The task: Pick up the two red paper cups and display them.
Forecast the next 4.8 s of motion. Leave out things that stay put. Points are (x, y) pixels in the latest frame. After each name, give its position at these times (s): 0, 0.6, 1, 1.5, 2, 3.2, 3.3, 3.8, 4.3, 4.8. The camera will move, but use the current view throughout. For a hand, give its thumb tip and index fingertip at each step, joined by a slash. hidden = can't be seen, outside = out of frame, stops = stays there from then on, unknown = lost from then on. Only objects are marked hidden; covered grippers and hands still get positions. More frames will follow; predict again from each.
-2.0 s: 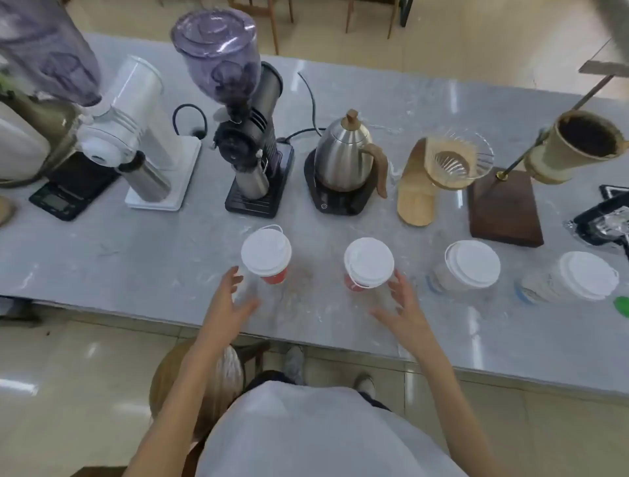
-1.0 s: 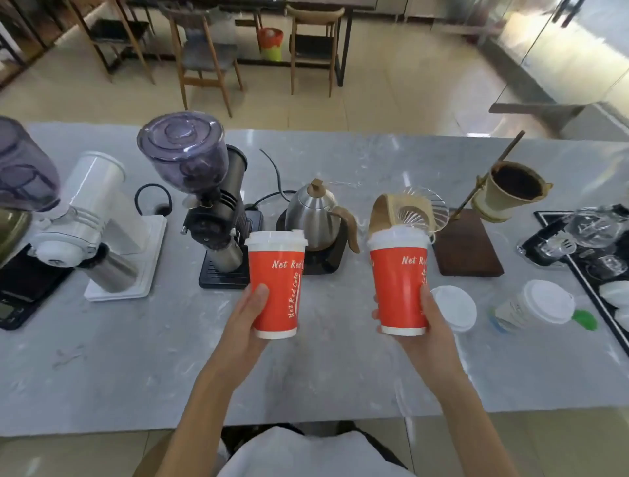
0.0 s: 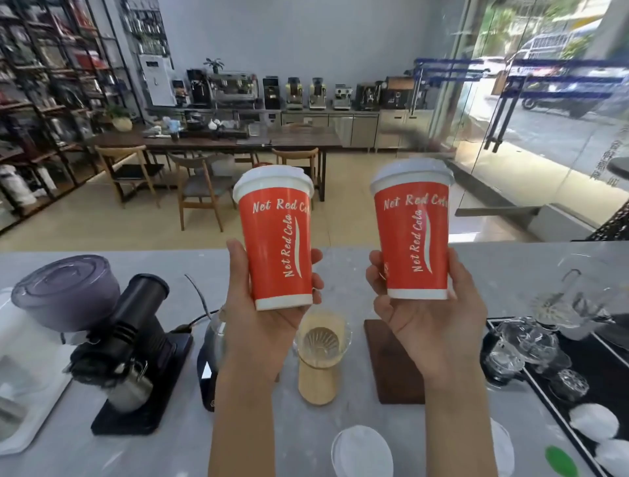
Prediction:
red paper cup with white lid: (277, 237) (293, 245) (291, 249) (293, 256) (283, 257) (284, 266) (280, 270) (273, 269) (286, 274) (295, 271)
red paper cup with white lid: (414, 228) (409, 241) (414, 248) (419, 239) (400, 254) (406, 262) (408, 263) (407, 267) (403, 272) (415, 276)
left hand: (238, 241)/(299, 239) (276, 244)/(308, 240) (276, 244)/(312, 242) (293, 258)/(316, 249) (275, 256)/(301, 246) (266, 261)/(300, 254) (258, 265)/(298, 253) (254, 262)/(300, 254) (259, 261)/(312, 258) (274, 264)/(316, 258)
right hand: (440, 249)/(384, 241) (437, 254)/(399, 247) (445, 262)/(402, 252) (456, 252)/(400, 243) (435, 263)/(395, 254) (435, 267)/(389, 263) (444, 265)/(391, 262) (443, 267)/(389, 265) (430, 271)/(385, 266) (436, 273)/(392, 265)

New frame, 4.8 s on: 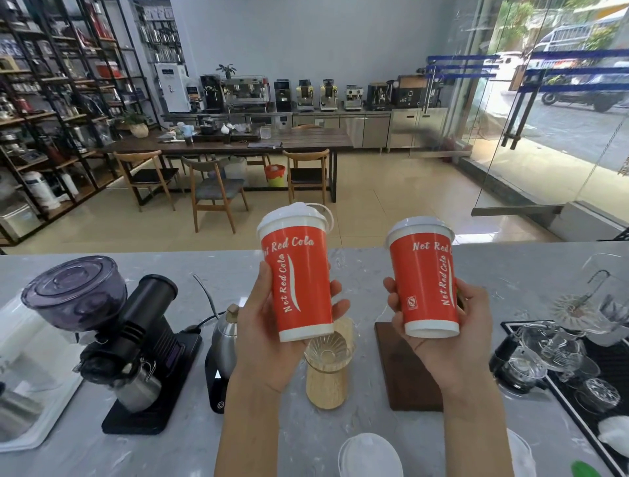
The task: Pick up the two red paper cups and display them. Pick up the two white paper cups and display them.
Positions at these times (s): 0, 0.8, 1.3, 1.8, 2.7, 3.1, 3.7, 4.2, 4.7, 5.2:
red paper cup with white lid: (298, 272) (288, 276) (239, 303) (149, 346) (113, 452) (112, 468) (123, 453) stops
red paper cup with white lid: (425, 277) (427, 280) (384, 299) (272, 320) (235, 452) (232, 455) (236, 444) stops
white printed paper cup with lid: (371, 457) (371, 457) (371, 457) (371, 457) (371, 457) (371, 457) (371, 457) (371, 457) (377, 452) (409, 212)
white printed paper cup with lid: (521, 455) (521, 455) (521, 455) (521, 455) (521, 455) (521, 455) (521, 455) (521, 455) (486, 430) (516, 214)
left hand: (274, 265)/(320, 259) (260, 264)/(307, 261) (235, 291)/(217, 275) (139, 340)/(145, 318) outside/(112, 437) outside/(118, 442) outside outside/(322, 467) outside/(367, 436) (424, 214)/(418, 202)
right hand: (447, 275)/(400, 266) (456, 275)/(414, 271) (412, 293)/(357, 296) (294, 316)/(285, 311) outside/(268, 443) outside/(264, 451) outside outside (481, 464)/(496, 423) (600, 219)/(526, 213)

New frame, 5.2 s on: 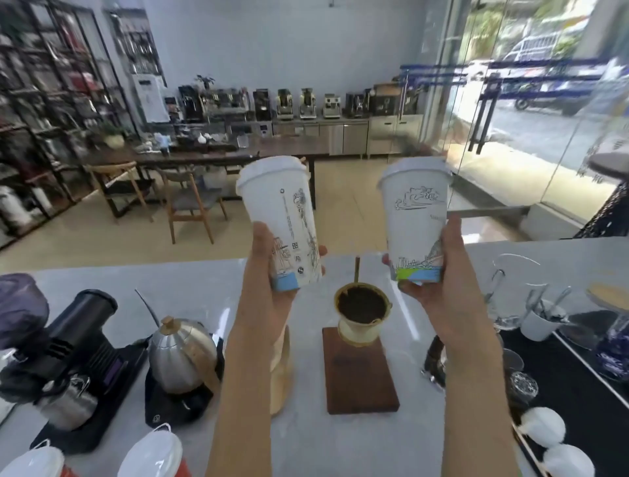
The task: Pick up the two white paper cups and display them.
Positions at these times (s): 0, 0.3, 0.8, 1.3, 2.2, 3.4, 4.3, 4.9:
white printed paper cup with lid: (281, 223) (295, 256) (287, 276) (287, 279) (296, 278) (298, 285) (293, 282) (283, 282)
white printed paper cup with lid: (416, 220) (417, 249) (411, 267) (410, 269) (408, 272) (407, 278) (409, 278) (403, 281)
left hand: (274, 227)/(300, 213) (263, 253)/(322, 246) (269, 278)/(310, 268) (269, 281)/(307, 269) (277, 279)/(309, 270) (285, 283)/(309, 272) (274, 282)/(305, 268) (262, 283)/(295, 269)
right hand: (451, 225)/(405, 220) (433, 257)/(400, 244) (426, 275)/(393, 272) (430, 277)/(395, 269) (432, 276)/(390, 271) (438, 281)/(393, 273) (437, 280)/(394, 276) (426, 284)/(384, 283)

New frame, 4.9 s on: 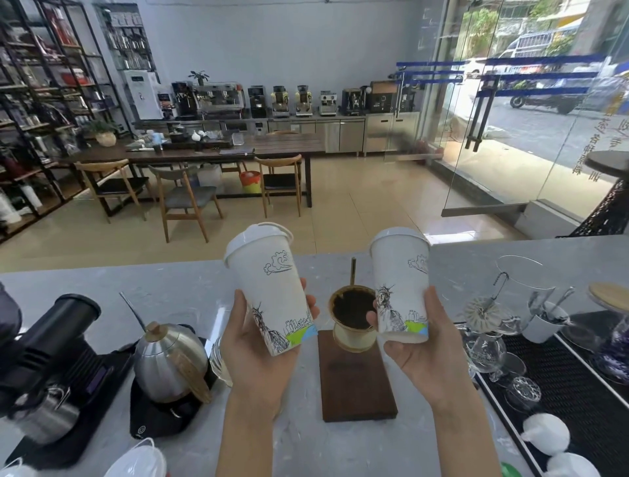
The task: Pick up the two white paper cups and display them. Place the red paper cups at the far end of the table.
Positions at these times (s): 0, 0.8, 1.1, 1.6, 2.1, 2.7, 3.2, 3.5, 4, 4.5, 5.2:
white printed paper cup with lid: (272, 288) (279, 295) (281, 294) (257, 291) (225, 319) outside (263, 456) stops
white printed paper cup with lid: (401, 285) (402, 287) (399, 284) (404, 282) (398, 298) outside (377, 426) (372, 445) (370, 451) stops
left hand: (248, 289)/(285, 274) (263, 289)/(289, 277) (288, 282)/(266, 273) (236, 284)/(272, 271) (197, 315)/(253, 299) outside outside/(254, 435) outside/(253, 441) outside/(241, 464) outside outside
right hand: (427, 290)/(381, 288) (440, 289)/(380, 285) (412, 285)/(407, 279) (430, 283)/(387, 282) (425, 300)/(371, 293) outside (354, 473)/(378, 419) outside/(376, 432) outside/(387, 460) outside outside

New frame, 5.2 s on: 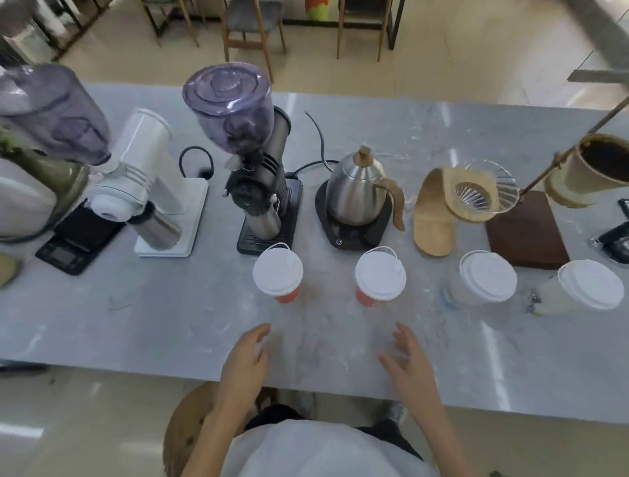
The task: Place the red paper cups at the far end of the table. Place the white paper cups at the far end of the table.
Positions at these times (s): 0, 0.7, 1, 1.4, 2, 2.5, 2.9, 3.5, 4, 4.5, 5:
red paper cup with white lid: (279, 275) (297, 277) (336, 162) outside (363, 91) (357, 112) stops
red paper cup with white lid: (378, 278) (397, 272) (509, 161) outside (420, 95) (413, 118) stops
left hand: (265, 347)/(269, 325) (307, 285)/(280, 243) (335, 131)/(312, 100) outside (380, 98)/(370, 74) (372, 124)/(364, 102) (362, 133)/(331, 116) (392, 33)/(387, 48) (428, 275)/(443, 273) (462, 332)/(451, 289) (510, 305)/(507, 268)
right hand: (380, 355)/(394, 325) (390, 279)/(411, 252) (535, 147)/(512, 136) outside (411, 111)/(431, 90) (404, 134)/(425, 114) (406, 141)/(429, 117) (499, 14)/(486, 32) (543, 316)/(525, 310) (618, 401)/(627, 382) (575, 309)/(593, 259)

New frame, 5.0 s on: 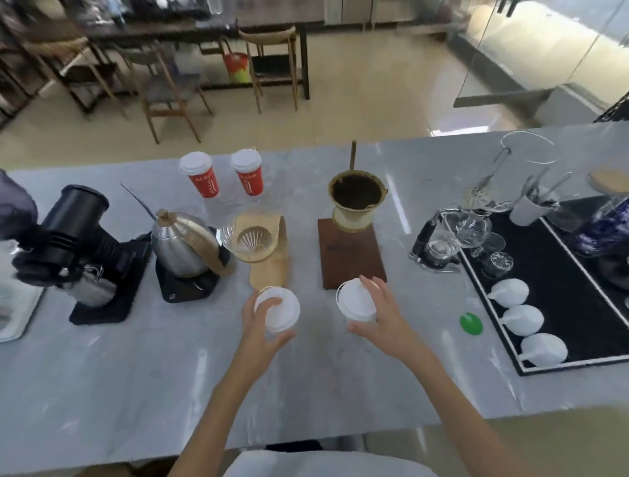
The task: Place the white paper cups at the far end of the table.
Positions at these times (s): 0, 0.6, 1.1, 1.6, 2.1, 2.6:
white printed paper cup with lid: (277, 311) (287, 186) (297, 108) (293, 154) (293, 164) (293, 166)
white printed paper cup with lid: (358, 302) (427, 178) (369, 76) (348, 151) (345, 158) (345, 157)
left hand: (294, 333)/(282, 299) (303, 210)/(269, 151) (313, 105)/(288, 76) (305, 157)/(282, 139) (303, 167)/(280, 151) (304, 169)/(275, 153)
right hand: (347, 326)/(361, 277) (437, 186)/(456, 136) (360, 75)/(387, 38) (341, 155)/(355, 134) (338, 164)/(350, 143) (336, 164)/(351, 142)

